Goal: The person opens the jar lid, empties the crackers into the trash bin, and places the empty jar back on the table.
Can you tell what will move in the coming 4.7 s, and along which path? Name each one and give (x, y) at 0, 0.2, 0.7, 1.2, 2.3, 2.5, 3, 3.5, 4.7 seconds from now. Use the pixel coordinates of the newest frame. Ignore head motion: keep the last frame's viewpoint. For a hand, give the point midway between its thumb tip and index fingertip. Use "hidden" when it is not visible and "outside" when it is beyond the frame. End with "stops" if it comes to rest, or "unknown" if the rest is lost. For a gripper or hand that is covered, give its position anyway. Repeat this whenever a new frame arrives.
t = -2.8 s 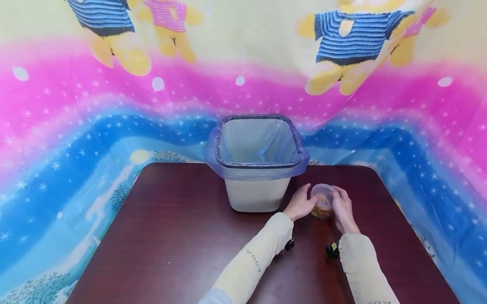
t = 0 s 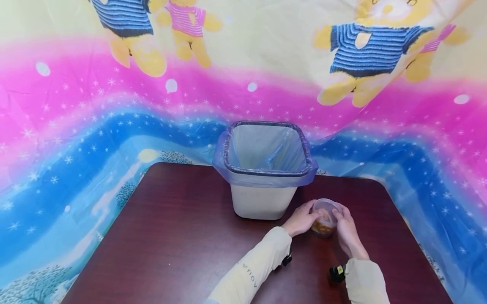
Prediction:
clear plastic cracker jar: (324, 220) (324, 221) (322, 221) (318, 223) (312, 227) (310, 228) (304, 231) (296, 233) (276, 236)
translucent round jar lid: (326, 212) (325, 213) (324, 214) (319, 216) (313, 220) (311, 221) (306, 224) (297, 227) (278, 230)
left hand: (324, 206) (323, 207) (321, 207) (318, 210) (310, 216) (308, 217) (302, 221) (294, 222) (273, 227)
right hand: (340, 207) (339, 207) (339, 208) (335, 210) (327, 214) (324, 215) (315, 217) (306, 222) (287, 224)

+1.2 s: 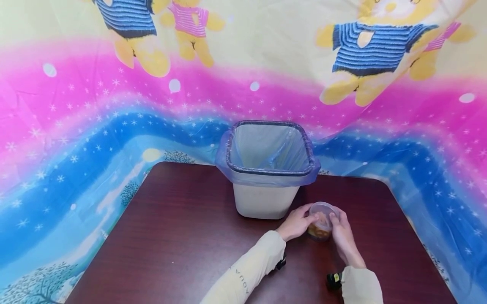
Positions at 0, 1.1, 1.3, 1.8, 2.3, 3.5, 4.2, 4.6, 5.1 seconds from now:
clear plastic cracker jar: (320, 223) (314, 226) (312, 228) (307, 231) (298, 232) (279, 235) (269, 237) (263, 240) (263, 240)
translucent round jar lid: (322, 215) (315, 220) (314, 221) (308, 224) (300, 226) (280, 229) (270, 231) (264, 234) (264, 234)
left hand: (320, 210) (312, 215) (311, 217) (304, 220) (296, 222) (275, 226) (264, 228) (258, 231) (258, 231)
right hand: (337, 210) (329, 214) (327, 215) (318, 217) (309, 221) (289, 224) (279, 225) (272, 229) (274, 229)

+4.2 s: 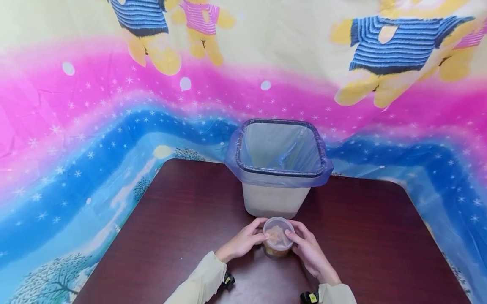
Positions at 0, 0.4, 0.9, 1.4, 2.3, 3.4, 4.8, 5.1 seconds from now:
left hand: (273, 230) (266, 232) (266, 233) (266, 230) (284, 240) (283, 242) (270, 240) (268, 239)
right hand: (288, 228) (281, 231) (283, 232) (283, 231) (279, 238) stops

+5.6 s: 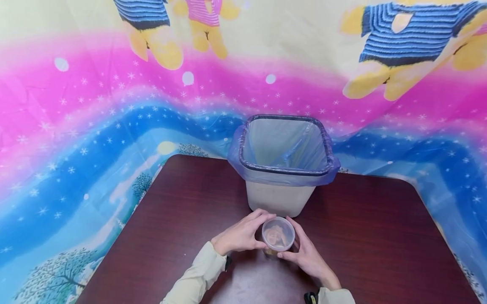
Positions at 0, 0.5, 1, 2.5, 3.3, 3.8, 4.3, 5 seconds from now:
left hand: (274, 233) (280, 235) (288, 238) (288, 237) (281, 236) (275, 234) stops

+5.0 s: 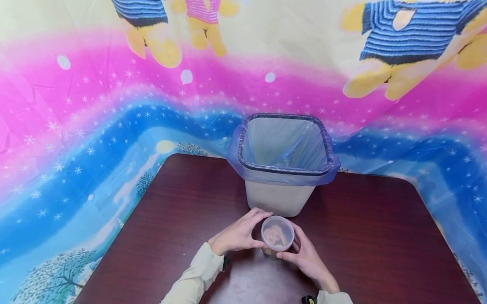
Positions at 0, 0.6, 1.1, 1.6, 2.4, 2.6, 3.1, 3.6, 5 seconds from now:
left hand: (272, 231) (276, 233) (286, 237) (289, 237) (287, 238) (286, 238) (280, 236) (273, 235) (273, 232)

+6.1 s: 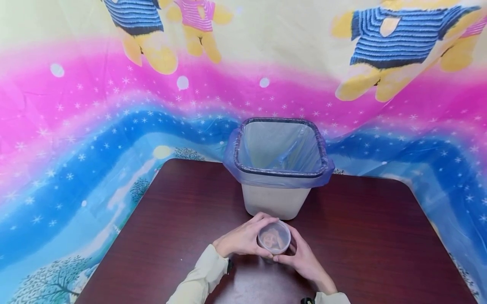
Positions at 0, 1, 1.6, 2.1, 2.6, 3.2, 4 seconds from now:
left hand: (279, 240) (282, 242) (282, 243) (276, 241) (266, 237) (266, 235) (279, 241)

